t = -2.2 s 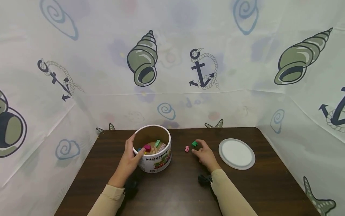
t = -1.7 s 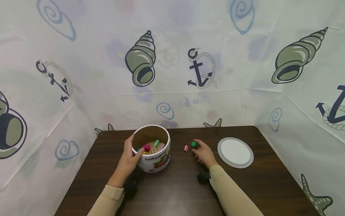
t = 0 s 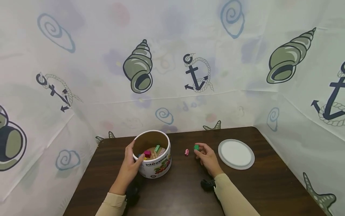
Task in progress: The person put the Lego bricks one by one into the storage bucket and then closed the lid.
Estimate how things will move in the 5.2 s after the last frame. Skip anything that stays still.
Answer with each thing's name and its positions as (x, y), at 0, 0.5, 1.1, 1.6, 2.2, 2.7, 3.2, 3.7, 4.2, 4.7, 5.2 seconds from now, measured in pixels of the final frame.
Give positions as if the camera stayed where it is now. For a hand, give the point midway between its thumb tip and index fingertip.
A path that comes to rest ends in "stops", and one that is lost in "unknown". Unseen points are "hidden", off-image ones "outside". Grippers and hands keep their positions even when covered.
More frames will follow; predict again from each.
green Lego brick: (197, 147) (188, 134) (163, 139) hidden hidden hidden hidden hidden hidden hidden hidden
pink Lego brick: (187, 152) (187, 152) (187, 152) (187, 152) (187, 152) (187, 152) (187, 152) (187, 152) (184, 148) (181, 143) (177, 137)
right hand: (190, 147) (182, 133) (160, 137) (164, 138) (170, 137) (177, 141) (182, 149) (181, 154) (184, 149) (183, 149) (170, 139)

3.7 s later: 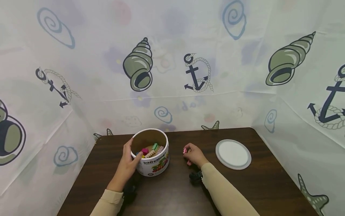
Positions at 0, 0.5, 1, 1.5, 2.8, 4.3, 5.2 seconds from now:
pink Lego brick: (185, 151) (182, 147) (179, 142) (175, 137) hidden hidden hidden
round white bucket lid: (233, 154) (233, 154) (233, 154) (233, 154) (233, 154) (233, 155) (224, 157)
right hand: (179, 153) (182, 148) (182, 148) (169, 138) (152, 148) (247, 154) (235, 157)

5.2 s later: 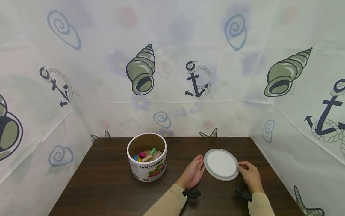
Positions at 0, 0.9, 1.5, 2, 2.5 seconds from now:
round white bucket lid: (222, 164) (218, 156) (164, 137) (148, 147) (149, 147)
left hand: (196, 157) (199, 161) (138, 130) (128, 138) (132, 141)
right hand: (232, 165) (225, 152) (183, 139) (159, 149) (158, 150)

